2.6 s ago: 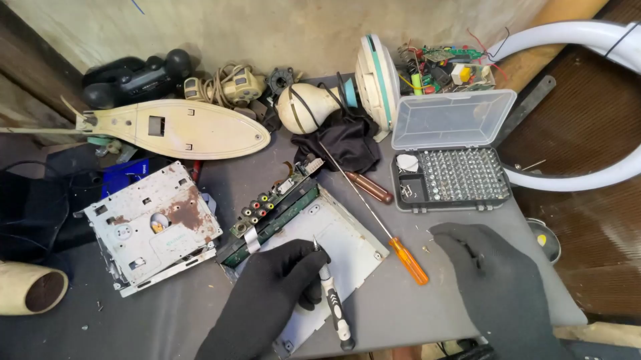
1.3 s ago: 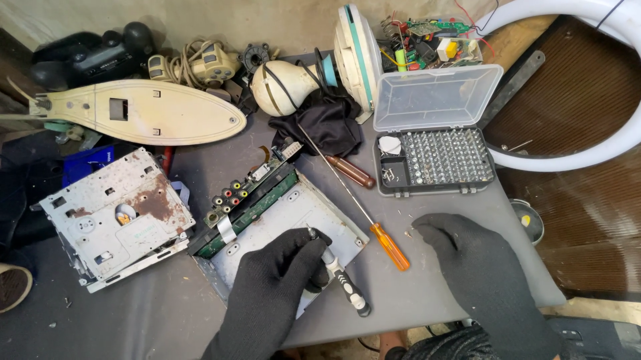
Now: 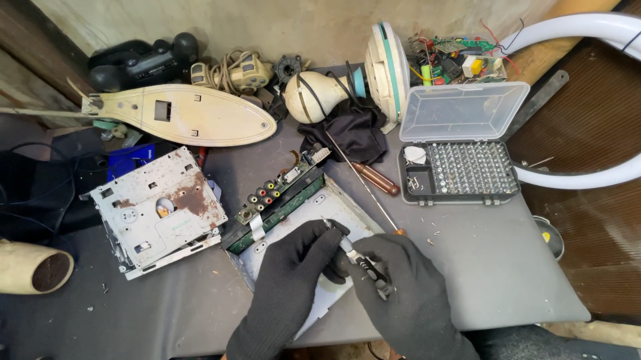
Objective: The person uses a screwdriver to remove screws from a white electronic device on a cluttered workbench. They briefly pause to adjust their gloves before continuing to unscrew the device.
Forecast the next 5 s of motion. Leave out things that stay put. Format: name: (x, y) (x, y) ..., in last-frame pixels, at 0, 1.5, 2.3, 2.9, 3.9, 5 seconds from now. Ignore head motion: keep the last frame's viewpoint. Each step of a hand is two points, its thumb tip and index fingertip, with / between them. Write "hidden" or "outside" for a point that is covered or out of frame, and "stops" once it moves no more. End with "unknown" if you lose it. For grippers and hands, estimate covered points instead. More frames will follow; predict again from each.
white and black precision screwdriver: (361, 262) (364, 261) (342, 250) (335, 243) (344, 216) (344, 213)
white metal chassis with green circuit boards: (301, 222) (301, 222) (301, 222) (301, 222) (301, 238) (304, 237)
left hand: (340, 231)/(347, 256) (329, 226)/(339, 240) (226, 208)/(232, 205) (224, 209)/(230, 208) (232, 219)/(241, 213) (248, 238)/(250, 224)
right hand: (352, 263)/(360, 248) (362, 265)/(361, 246) (345, 266)/(339, 235) (339, 252)/(332, 226) (352, 241)/(350, 208) (352, 236)/(350, 206)

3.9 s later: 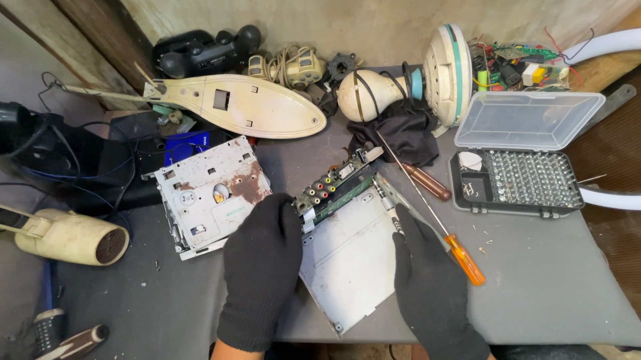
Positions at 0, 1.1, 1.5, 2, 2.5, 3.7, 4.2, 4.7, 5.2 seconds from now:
white and black precision screwdriver: (394, 216) (394, 214) (390, 219) (394, 222) (364, 243) (334, 256) (332, 252) (330, 253) (339, 257)
left hand: (287, 209)/(293, 205) (297, 230)/(298, 216) (295, 229)/(301, 214) (296, 227)/(301, 212) (281, 229)/(291, 217) (279, 226)/(289, 214) (277, 227)/(289, 216) (278, 227)/(290, 216) (273, 236)/(289, 228)
right hand: (399, 242)/(400, 209) (400, 237)/(401, 206) (397, 241)/(397, 212) (400, 242)/(401, 218) (377, 256)/(370, 235) (347, 269)/(338, 245) (342, 266)/(336, 240) (340, 268)/(333, 245) (352, 268)/(345, 251)

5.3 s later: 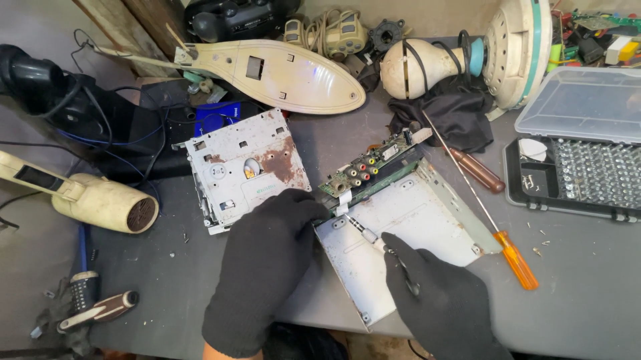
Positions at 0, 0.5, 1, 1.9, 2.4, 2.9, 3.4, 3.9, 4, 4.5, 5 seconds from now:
white and black precision screwdriver: (380, 245) (379, 245) (380, 246) (373, 249) (376, 252) (372, 243) (371, 240) (395, 238) (396, 236) (409, 228) (492, 209)
left hand: (309, 233)/(329, 216) (313, 250)/(324, 232) (318, 243)/(324, 221) (313, 227)/(330, 204) (314, 210)/(325, 201) (314, 210)/(322, 199) (314, 211)/(324, 201) (324, 218)/(326, 202) (326, 217)/(327, 200) (329, 213)/(331, 200) (328, 211)/(328, 201)
right hand: (396, 258)/(388, 237) (394, 255)/(386, 237) (393, 258)/(388, 237) (387, 260)/(379, 240) (382, 252)/(387, 249) (381, 247)/(382, 237) (376, 248)/(381, 233) (407, 246)/(403, 233) (410, 246)/(406, 224) (414, 248)/(419, 221) (513, 227)/(483, 254)

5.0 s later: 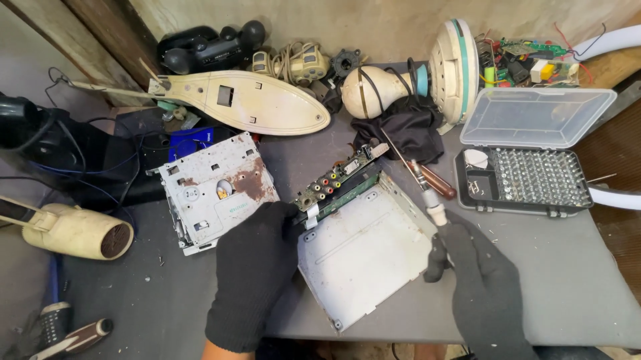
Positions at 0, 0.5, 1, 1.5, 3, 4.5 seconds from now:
white and black precision screwdriver: (437, 213) (453, 211) (411, 232) (371, 246) (396, 218) (394, 217)
left hand: (296, 225)/(296, 215) (294, 223)/(296, 211) (293, 226)/(295, 212) (295, 224)/(295, 211) (298, 224)/(294, 218) (284, 232)/(294, 225)
right hand: (455, 227)/(433, 254) (469, 229)/(446, 254) (422, 242)/(423, 226) (381, 261)/(381, 242) (398, 238)/(405, 211) (401, 236)/(401, 208)

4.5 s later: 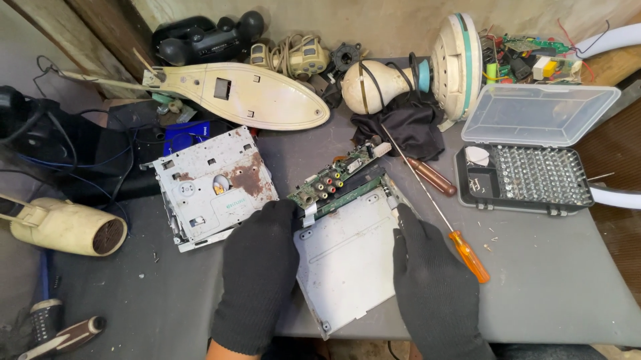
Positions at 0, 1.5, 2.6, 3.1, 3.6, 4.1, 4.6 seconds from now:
white and black precision screwdriver: (396, 215) (399, 217) (444, 207) (440, 207) (371, 245) (366, 245) (375, 235)
left hand: (283, 229)/(293, 222) (287, 225)/(293, 221) (293, 222)/(295, 218) (290, 223)/(293, 217) (295, 223)/(292, 209) (307, 207)/(300, 223) (382, 250)/(354, 262)
right hand: (402, 234)/(403, 206) (409, 224)/(401, 203) (461, 232)/(455, 201) (456, 230)/(449, 201) (385, 270)/(375, 242) (378, 266)/(368, 241) (525, 241)/(433, 198)

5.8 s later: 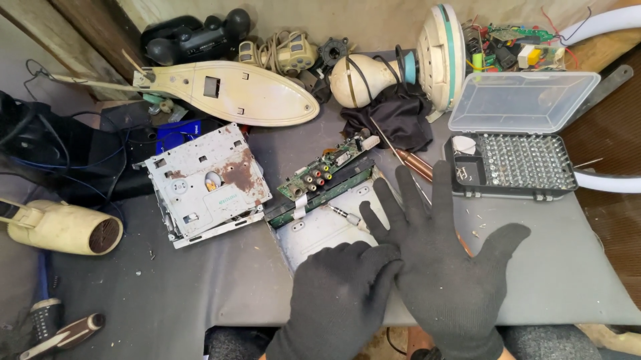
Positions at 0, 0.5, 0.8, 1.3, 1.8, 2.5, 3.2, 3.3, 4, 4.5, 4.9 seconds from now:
left hand: (399, 263)/(393, 260) (400, 275)/(390, 278) (409, 273)/(397, 264) (398, 266)/(401, 257) (399, 295)/(398, 301) (398, 269)/(390, 271) (408, 275)/(396, 266) (406, 274)/(395, 266) (414, 293)/(407, 272) (392, 263)/(393, 264) (397, 267)/(393, 270)
right hand: (527, 229)/(439, 160) (496, 209)/(407, 171) (523, 210)/(426, 163) (534, 209)/(433, 164) (537, 221)/(427, 170) (527, 238)/(436, 165) (541, 230)/(449, 161) (543, 231)/(449, 161) (571, 266)/(474, 161) (540, 224)/(434, 170) (541, 225)/(435, 173)

